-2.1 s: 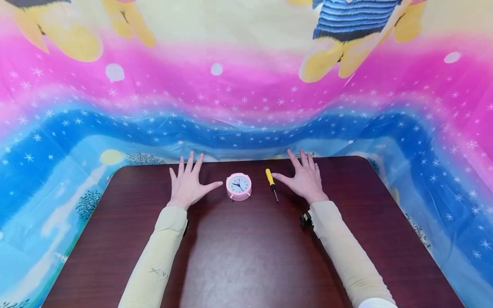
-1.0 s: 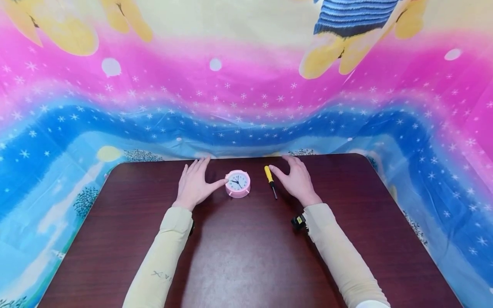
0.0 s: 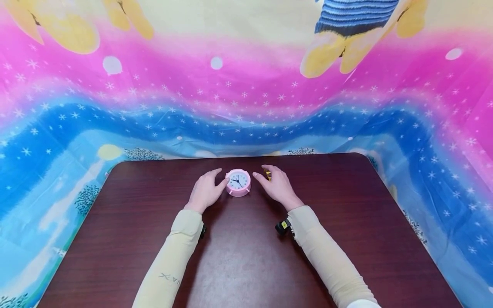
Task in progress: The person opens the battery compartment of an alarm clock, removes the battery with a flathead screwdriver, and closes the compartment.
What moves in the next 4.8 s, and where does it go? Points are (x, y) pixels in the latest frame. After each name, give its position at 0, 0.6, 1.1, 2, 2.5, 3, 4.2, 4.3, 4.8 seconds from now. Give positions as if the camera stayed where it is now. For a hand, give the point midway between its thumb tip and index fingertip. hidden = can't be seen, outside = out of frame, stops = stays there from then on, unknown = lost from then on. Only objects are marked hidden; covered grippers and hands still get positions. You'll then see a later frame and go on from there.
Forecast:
pink and white alarm clock: (238, 182) (238, 182) (238, 182) (239, 176) (240, 173) (241, 172) (243, 176) stops
right hand: (261, 169) (252, 178) (250, 180) (251, 175) (253, 170) (254, 168) (256, 172) stops

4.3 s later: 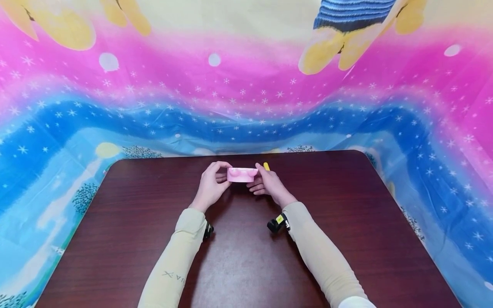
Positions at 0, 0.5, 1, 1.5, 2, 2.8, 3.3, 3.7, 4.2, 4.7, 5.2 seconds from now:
pink and white alarm clock: (242, 175) (241, 174) (241, 174) (239, 173) (239, 174) (238, 182) stops
white battery cover: hidden hidden hidden (239, 164) (239, 164) (238, 175) stops
left hand: (234, 174) (232, 174) (230, 169) (229, 165) (231, 168) (232, 177) (238, 181) stops
right hand: (255, 170) (253, 172) (254, 172) (252, 171) (250, 170) (249, 177) (249, 180) (249, 180) (249, 179) (245, 173) (241, 176)

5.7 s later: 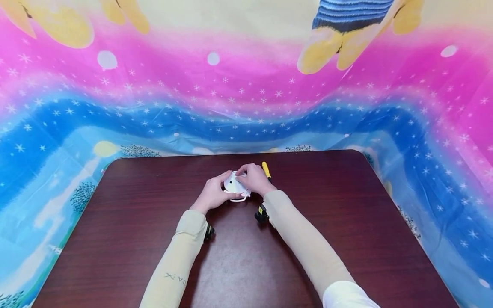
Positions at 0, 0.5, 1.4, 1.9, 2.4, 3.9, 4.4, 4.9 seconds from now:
white battery cover: (236, 175) (235, 175) (235, 176) (235, 175) (240, 173) (264, 169) (274, 169) (283, 171)
right hand: (238, 177) (238, 177) (239, 177) (241, 176) (248, 172) (271, 168) (281, 167) (290, 168)

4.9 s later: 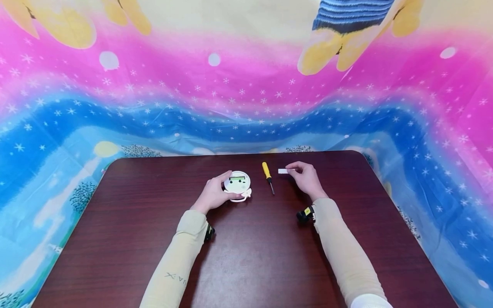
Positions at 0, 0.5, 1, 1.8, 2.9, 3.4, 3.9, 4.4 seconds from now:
white battery cover: (283, 171) (287, 173) (291, 179) (293, 180) (298, 179) stops
right hand: (290, 169) (294, 171) (298, 177) (299, 178) (294, 170) (284, 168) (276, 167) (270, 167)

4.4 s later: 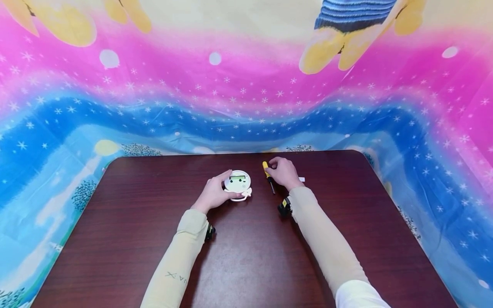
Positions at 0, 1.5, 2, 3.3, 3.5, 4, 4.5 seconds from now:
yellow-handled screwdriver: (269, 176) (269, 171) (268, 170) (265, 157) (264, 156) (260, 155) (254, 158)
right hand: (270, 166) (269, 164) (267, 162) (267, 151) (266, 150) (263, 150) (254, 155)

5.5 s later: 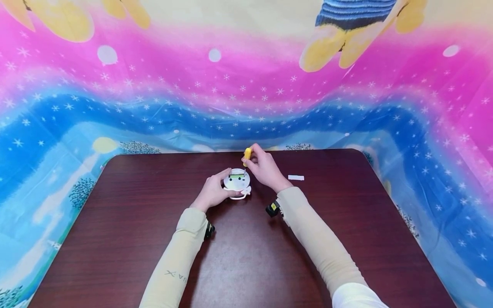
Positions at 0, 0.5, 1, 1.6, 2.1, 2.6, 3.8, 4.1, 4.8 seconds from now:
yellow-handled screwdriver: (246, 159) (251, 159) (264, 163) (267, 168) (263, 162) (263, 164) (268, 165) (271, 163) (276, 160)
right hand: (247, 159) (252, 158) (268, 159) (274, 165) (267, 159) (267, 160) (274, 162) (278, 158) (282, 156)

